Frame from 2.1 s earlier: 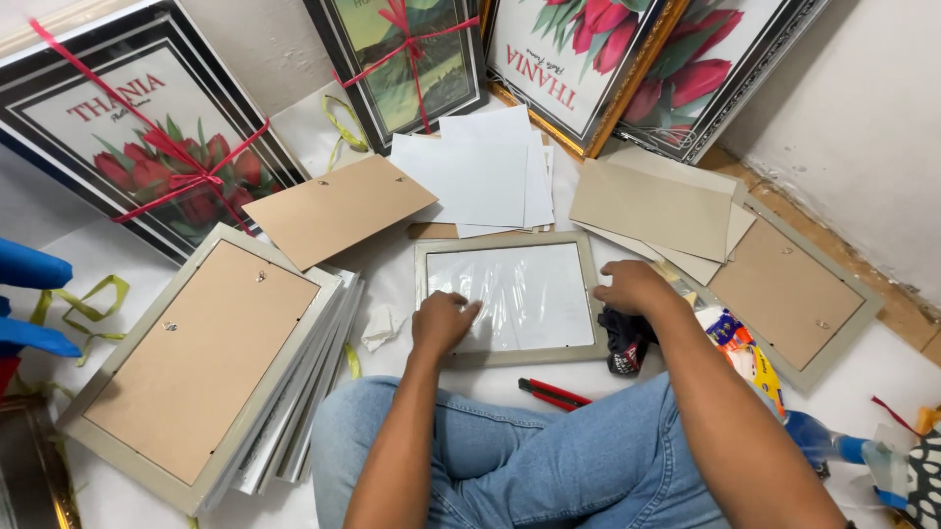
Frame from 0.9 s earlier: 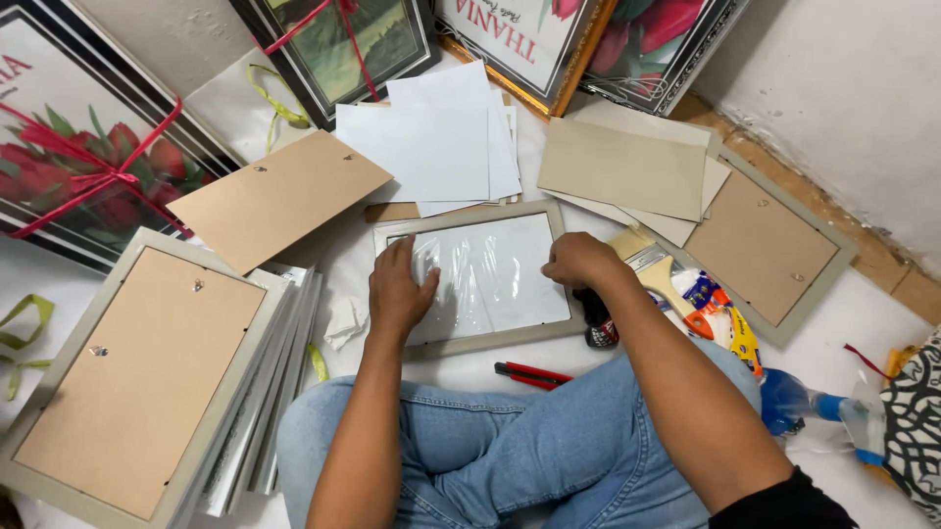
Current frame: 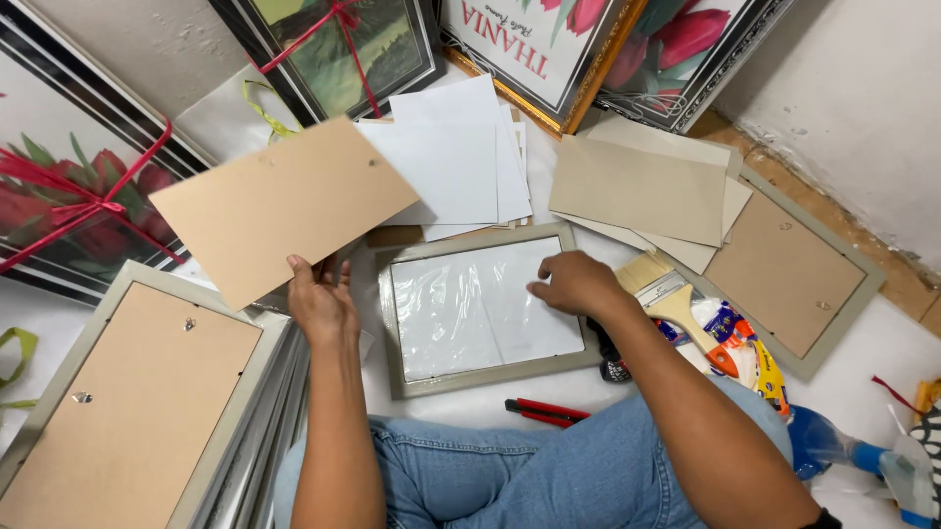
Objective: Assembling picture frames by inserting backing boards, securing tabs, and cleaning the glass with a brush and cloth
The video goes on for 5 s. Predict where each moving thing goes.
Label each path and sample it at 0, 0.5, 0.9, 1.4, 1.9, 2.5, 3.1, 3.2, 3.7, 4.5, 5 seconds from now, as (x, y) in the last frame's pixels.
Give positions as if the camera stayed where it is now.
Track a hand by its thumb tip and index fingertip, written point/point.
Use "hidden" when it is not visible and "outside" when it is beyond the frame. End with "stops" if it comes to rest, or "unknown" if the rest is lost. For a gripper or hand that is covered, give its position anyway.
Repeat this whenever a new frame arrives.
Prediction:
brown backing board: (285, 210) (491, 248) (503, 249) (476, 292) (479, 275) (482, 285) (484, 314) stops
left hand: (286, 255)/(304, 262) (432, 307)/(449, 309) (520, 389)/(514, 330) (523, 391)/(512, 349) (508, 375)/(510, 346) (506, 373)/(508, 356) (505, 373)/(503, 364) (502, 376)/(500, 350) (502, 372)/(501, 344) (519, 378)/(499, 336) (513, 366)/(497, 337)
right hand: (538, 288)/(545, 279) (550, 240)/(563, 196) (574, 232)/(566, 202) (498, 252)/(479, 234) (511, 260)/(485, 218) (511, 261)/(484, 230) (510, 289)/(485, 255) (509, 288)/(484, 256) (507, 286)/(486, 255) (590, 293)/(576, 286) (567, 360)/(548, 309)

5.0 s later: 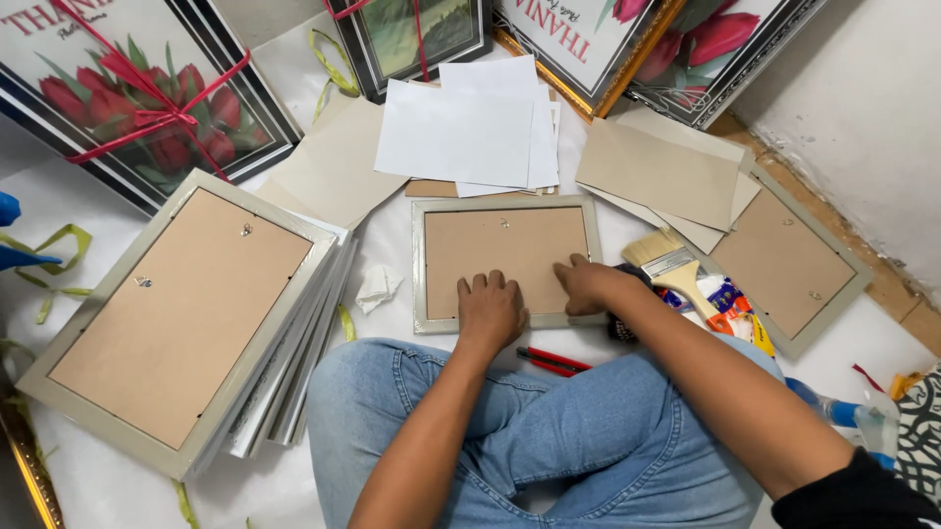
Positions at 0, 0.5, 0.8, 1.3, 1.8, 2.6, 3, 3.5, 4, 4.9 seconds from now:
red utility knife: (554, 360) (554, 360) (537, 358) (549, 237) (561, 214) (565, 219) (584, 226) (529, 255) (571, 299) (563, 298)
left hand: (521, 313)/(509, 288) (516, 312)/(499, 268) (517, 313)/(494, 266) (519, 309)/(498, 263) (519, 313)/(497, 269) (518, 311)/(497, 267) (517, 312)/(497, 269) (527, 310)/(499, 264) (494, 318)/(490, 272) (447, 323)/(440, 303)
right hand: (571, 311)/(558, 268) (562, 340)/(562, 333) (545, 369)/(547, 345) (551, 252)/(551, 237) (562, 225)/(560, 209) (565, 226)/(555, 215) (566, 226)/(556, 215) (533, 264)/(522, 254) (574, 320)/(575, 308) (566, 321)/(566, 303)

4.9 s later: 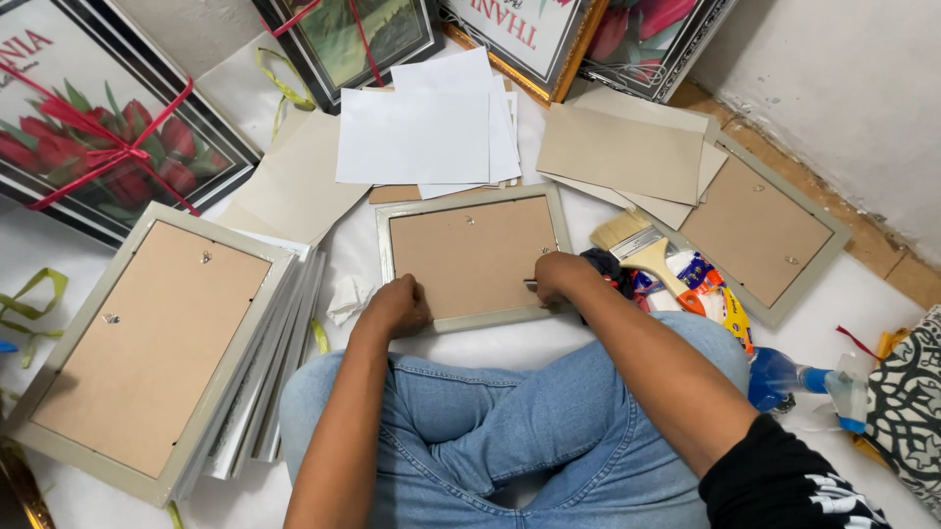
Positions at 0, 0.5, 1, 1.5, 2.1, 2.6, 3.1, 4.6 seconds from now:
red utility knife: (538, 284) (557, 240) (558, 262) (560, 280) (578, 320) (403, 259) (394, 266) hidden
left hand: (422, 319)/(415, 300) (418, 279)/(396, 252) (407, 268)/(380, 241) (411, 266)/(379, 238) (401, 266)/(372, 254) (387, 277)/(382, 273) (366, 269)/(381, 273) (390, 280)/(380, 272)
right hand: (545, 306)/(545, 288) (552, 249)/(548, 206) (548, 232)/(548, 194) (550, 258)/(553, 228) (571, 304)/(571, 295) (404, 265)/(399, 234) (396, 262)/(396, 237) (517, 239)/(479, 227)

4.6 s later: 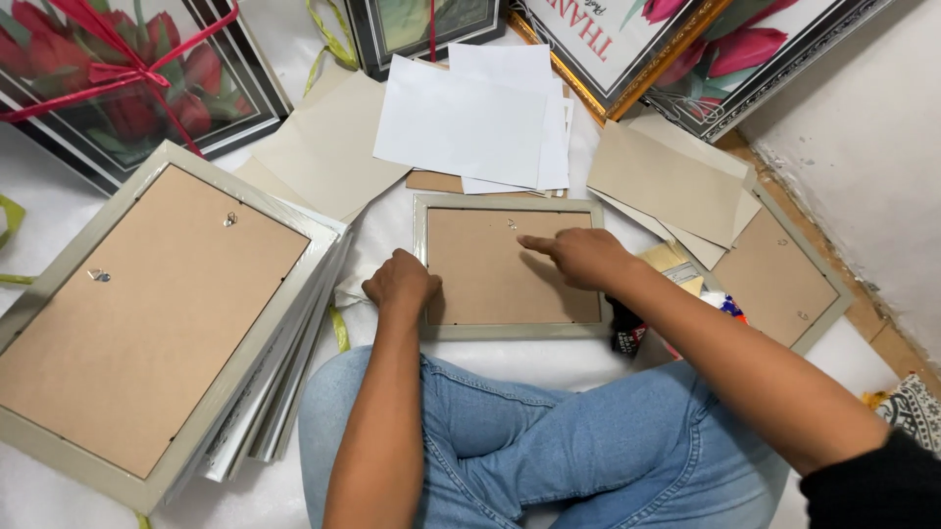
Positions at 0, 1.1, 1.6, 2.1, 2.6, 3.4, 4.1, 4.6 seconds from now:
grey picture frame: (513, 266) (513, 266) (520, 272) (584, 248) (599, 259) (518, 245) (503, 257) (506, 251)
brown backing board: (513, 266) (513, 266) (520, 272) (581, 246) (589, 255) hidden hidden hidden
dark printed cloth: (626, 328) (626, 328) (626, 328) (626, 328) (626, 328) (630, 315) (537, 294) (509, 309)
left hand: (423, 283)/(409, 270) (433, 281)/(407, 269) (433, 279)/(411, 276) (478, 289)/(453, 293) (663, 252)/(561, 172) (516, 259)/(494, 168) (498, 272)/(472, 181) (497, 273)/(479, 178)
right hand: (566, 262)/(525, 242) (630, 263)/(630, 243) (592, 283)/(608, 289) (687, 233)/(682, 230) (611, 274)/(583, 250) (578, 330)/(580, 321) (525, 330)/(532, 285) (492, 351)/(476, 325)

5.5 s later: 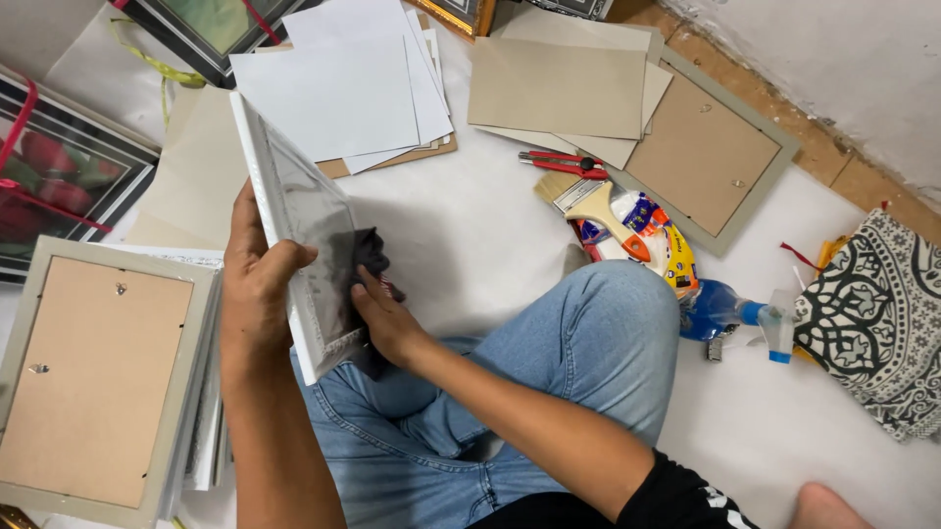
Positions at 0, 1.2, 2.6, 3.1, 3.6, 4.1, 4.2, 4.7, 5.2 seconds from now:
grey picture frame: (306, 240) (290, 230) (299, 246) (301, 245) (293, 241) (299, 244) (306, 248) (284, 250) (276, 242)
dark printed cloth: (370, 279) (308, 131) (360, 216) (381, 322) (280, 272) (323, 210) (348, 220) (297, 157) (287, 314)
left hand: (304, 254)/(270, 166) (313, 254)/(275, 159) (302, 267)/(261, 171) (305, 263)/(262, 169) (293, 223)/(268, 163) (301, 243)/(260, 166) (307, 249)/(268, 168) (290, 238)/(254, 172) (278, 253)/(240, 177)
right hand: (351, 283)/(357, 267) (324, 184)/(303, 148) (350, 191)/(355, 198) (367, 301)/(380, 305) (312, 263)/(285, 203) (322, 147)/(301, 136) (330, 165)/(339, 166) (315, 227)/(290, 185) (309, 370)/(299, 303)

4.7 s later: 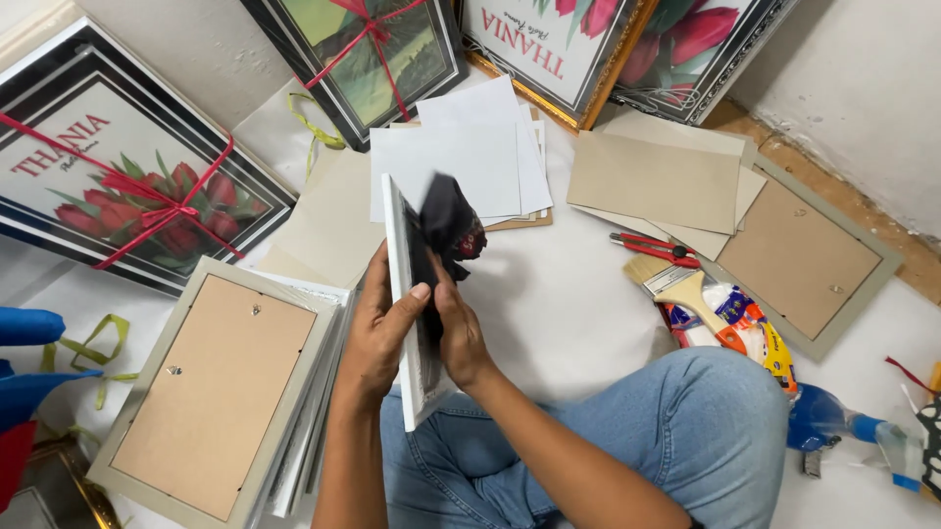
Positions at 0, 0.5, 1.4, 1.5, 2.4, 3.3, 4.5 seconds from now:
dark printed cloth: (450, 228) (434, 356) (490, 343) (485, 344) (424, 255) (468, 318) (435, 189)
left hand: (421, 292)/(397, 234) (412, 304)/(384, 237) (416, 301)/(388, 238) (413, 302)/(384, 239) (408, 300)/(394, 240) (409, 307)/(392, 237) (413, 297)/(394, 237)
right hand: (442, 285)/(421, 247) (425, 413)/(420, 350) (506, 347)/(494, 325) (494, 340)/(491, 329) (419, 301)/(406, 282) (464, 368)/(462, 361) (434, 238)/(427, 225)

